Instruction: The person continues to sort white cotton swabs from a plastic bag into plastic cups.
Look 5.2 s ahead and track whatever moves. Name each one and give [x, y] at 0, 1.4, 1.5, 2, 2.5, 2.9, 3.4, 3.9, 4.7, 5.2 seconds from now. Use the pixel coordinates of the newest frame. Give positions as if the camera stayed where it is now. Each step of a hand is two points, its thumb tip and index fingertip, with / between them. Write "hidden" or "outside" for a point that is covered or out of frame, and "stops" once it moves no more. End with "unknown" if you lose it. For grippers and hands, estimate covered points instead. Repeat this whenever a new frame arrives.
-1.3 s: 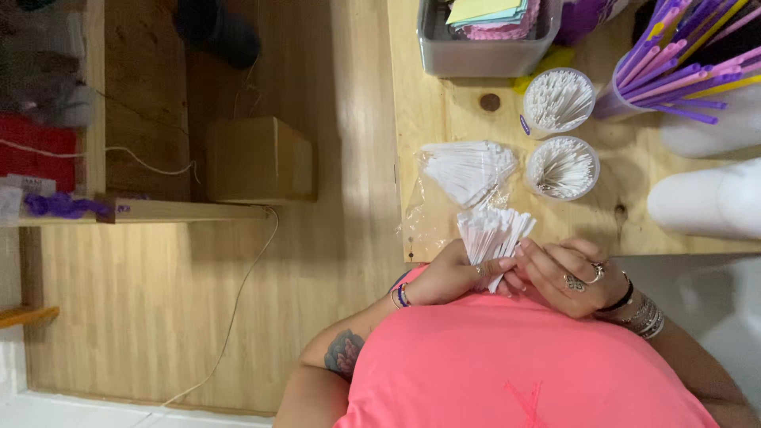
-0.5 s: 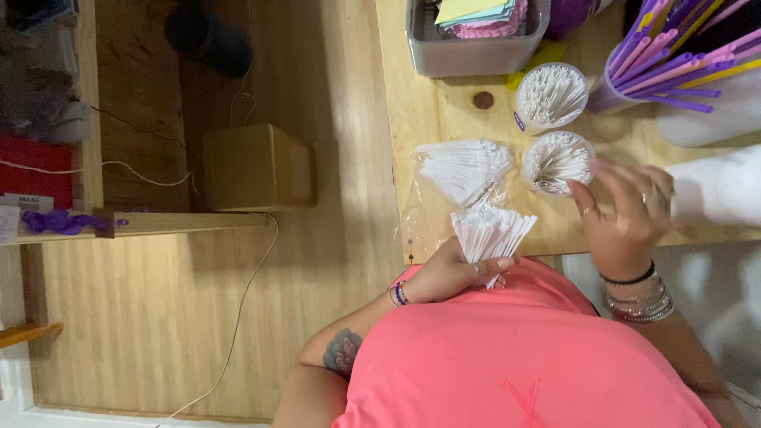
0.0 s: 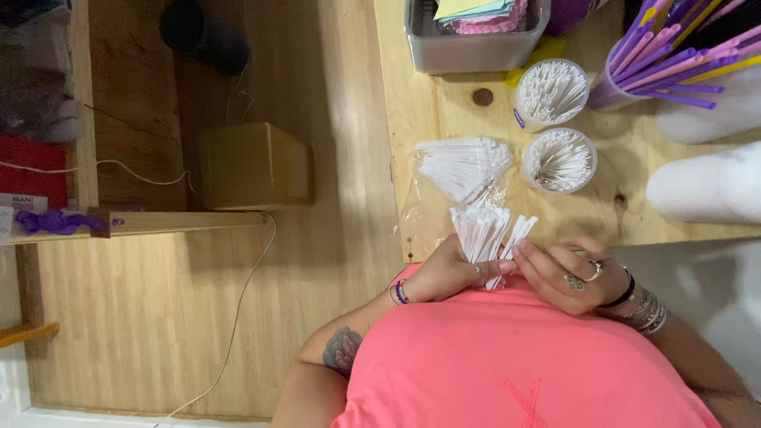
left hand: [510, 266]/[506, 261] [501, 258]/[494, 252] [499, 256]/[492, 249] [506, 257]/[502, 250] [510, 263]/[502, 255] [504, 263]/[497, 255] [510, 269]/[501, 259] [513, 271]/[503, 262] [510, 266]/[497, 269] [500, 252]/[494, 266]
right hand: [529, 271]/[519, 253] [546, 229]/[542, 225] [560, 215]/[558, 212] [538, 237]/[545, 236] [527, 263]/[519, 247] [561, 205]/[563, 192] [529, 263]/[519, 258] [530, 269]/[522, 259] [545, 245]/[560, 238] [566, 179]/[574, 169]

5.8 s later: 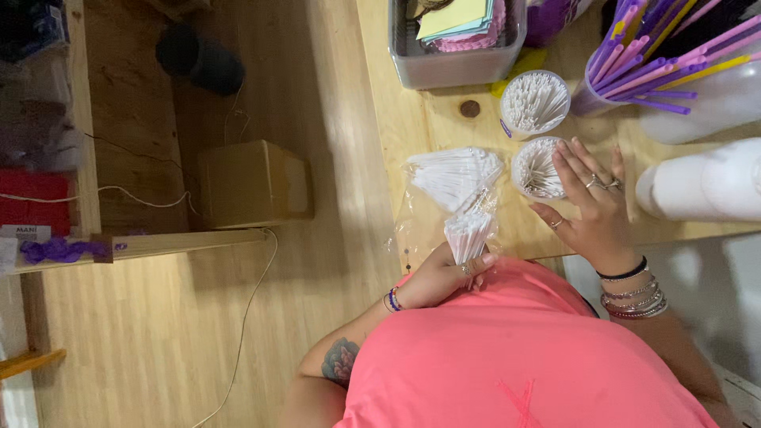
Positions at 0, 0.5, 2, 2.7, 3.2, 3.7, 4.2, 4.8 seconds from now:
bunch of white swabs: [467, 237] [469, 236] [471, 234] [465, 251] [445, 272] [444, 274] [443, 266] [450, 246]
single white swab: hidden hidden hidden hidden hidden hidden [477, 264] [509, 229]
left hand: [493, 255]/[488, 275] [494, 254]/[491, 272] [496, 257]/[487, 272] [491, 268]/[476, 283] [468, 301]/[452, 321] [456, 296]/[443, 318] [455, 284]/[449, 300] [470, 260]/[475, 277]
right hand: [531, 200]/[553, 155] [509, 212]/[528, 153] [512, 197]/[566, 158] [512, 203]/[556, 167] [507, 208]/[568, 176] [456, 287]/[464, 291] [476, 266]/[476, 273] [516, 222]/[510, 224]

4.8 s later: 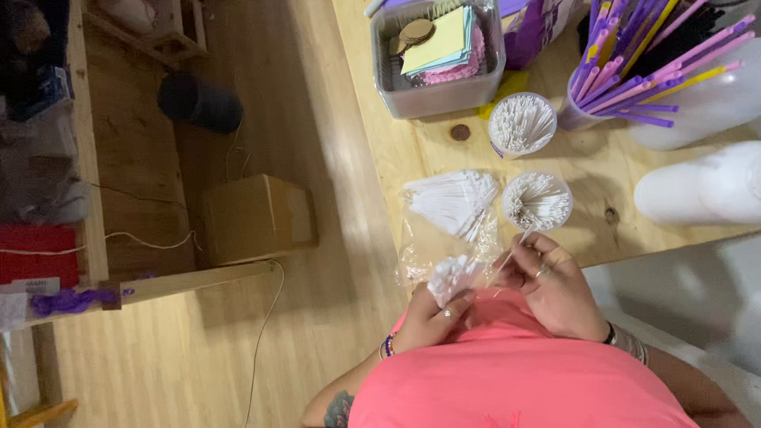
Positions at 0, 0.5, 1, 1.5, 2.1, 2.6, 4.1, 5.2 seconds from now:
bunch of white swabs: [451, 278] [465, 283] [442, 289] [401, 295] [391, 284] [408, 281] [522, 193] [426, 229]
single white swab: [509, 254] [524, 235] [510, 244] hidden hidden [522, 254] [569, 201] hidden
left hand: [472, 291]/[479, 308] [485, 295]/[483, 319] [462, 306]/[473, 289] [431, 293]/[441, 315] [417, 282]/[423, 303] [435, 283]/[439, 304] [520, 209]/[505, 204] [454, 232]/[453, 256]
right hand: [515, 247]/[509, 249] [504, 275]/[499, 277] [563, 255]/[562, 254] [513, 267]/[499, 254] [522, 256]/[511, 239] [536, 290]/[529, 284] [549, 230]/[538, 208] [544, 228]/[555, 202]

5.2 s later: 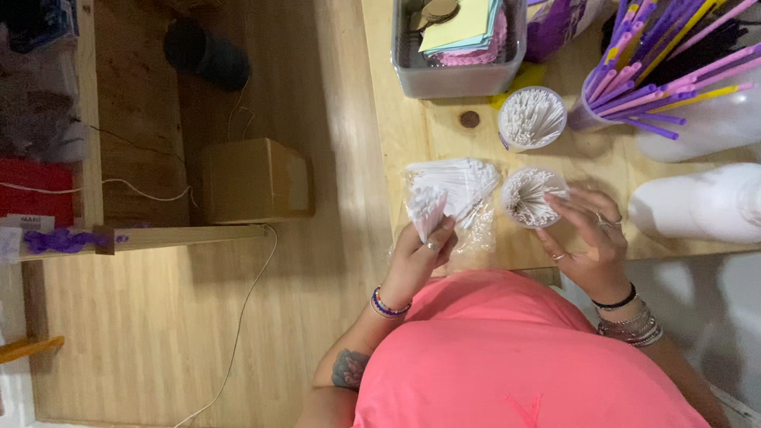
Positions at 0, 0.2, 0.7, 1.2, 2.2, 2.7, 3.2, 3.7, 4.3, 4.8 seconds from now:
bunch of white swabs: [426, 212] [413, 214] [396, 209] [377, 208] [468, 168] [462, 180] [454, 196] [467, 209] [434, 245] [421, 256]
plastic cup full of white swabs: [534, 197] [534, 197] [534, 196] [441, 136] [444, 116] stops
clear plastic cup: hidden hidden hidden hidden hidden hidden [586, 241] [532, 208] [548, 188] [548, 188]
left hand: [452, 218]/[447, 240] [437, 223]/[421, 242] [423, 219]/[421, 238] [401, 213]/[403, 232] [488, 183]/[490, 155] unknown
right hand: [539, 225]/[553, 200] [563, 216]/[559, 202] [506, 221]/[558, 161] [426, 172]/[452, 109] unknown

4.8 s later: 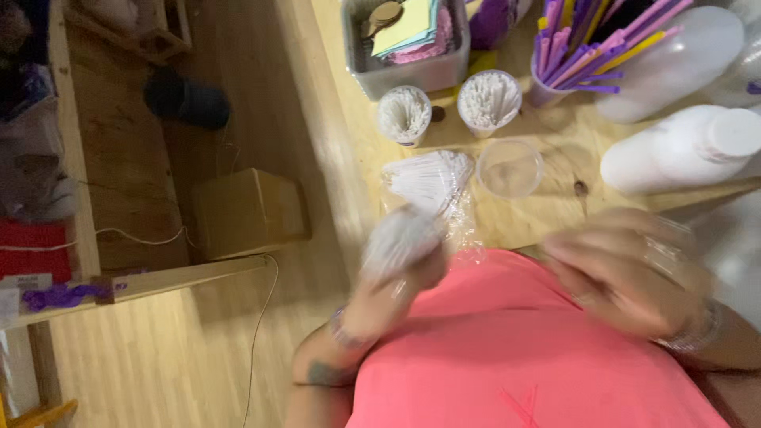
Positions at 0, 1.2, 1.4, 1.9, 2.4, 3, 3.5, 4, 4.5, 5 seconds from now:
bunch of white swabs: [401, 241] [452, 241] [454, 239] [443, 231] [451, 239] [466, 227] [455, 222] [454, 224] [460, 223] [454, 225]
left hand: [438, 217]/[420, 226] [467, 259]/[479, 259] [471, 261]/[479, 264] [473, 248]/[477, 251] [488, 259]/[492, 252] [485, 248]/[494, 249] [479, 243]/[482, 248] [472, 243]/[478, 248] [484, 247]/[488, 245] [477, 245]/[483, 249]

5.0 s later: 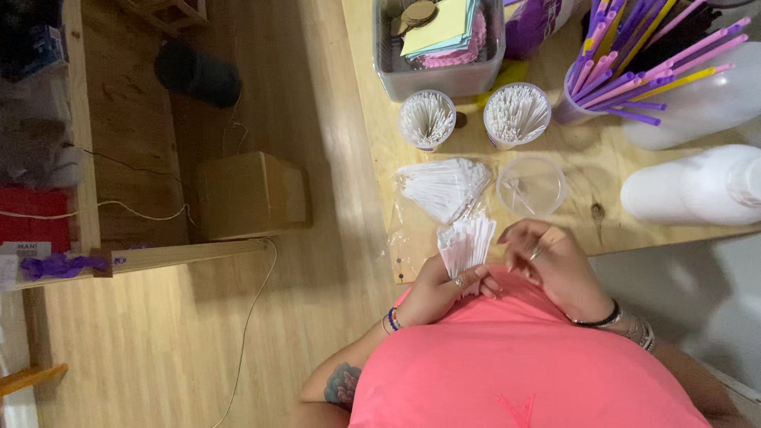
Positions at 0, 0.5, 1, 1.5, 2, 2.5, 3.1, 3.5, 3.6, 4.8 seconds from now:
right hand: [508, 232]/[504, 239] [502, 239]/[503, 246] [486, 261]/[487, 263] [497, 246]/[495, 252] [520, 222]/[515, 229] [484, 262]/[483, 261] [513, 224]/[508, 231] [482, 263]/[483, 266] [485, 261]/[486, 265] [523, 214]/[514, 226]

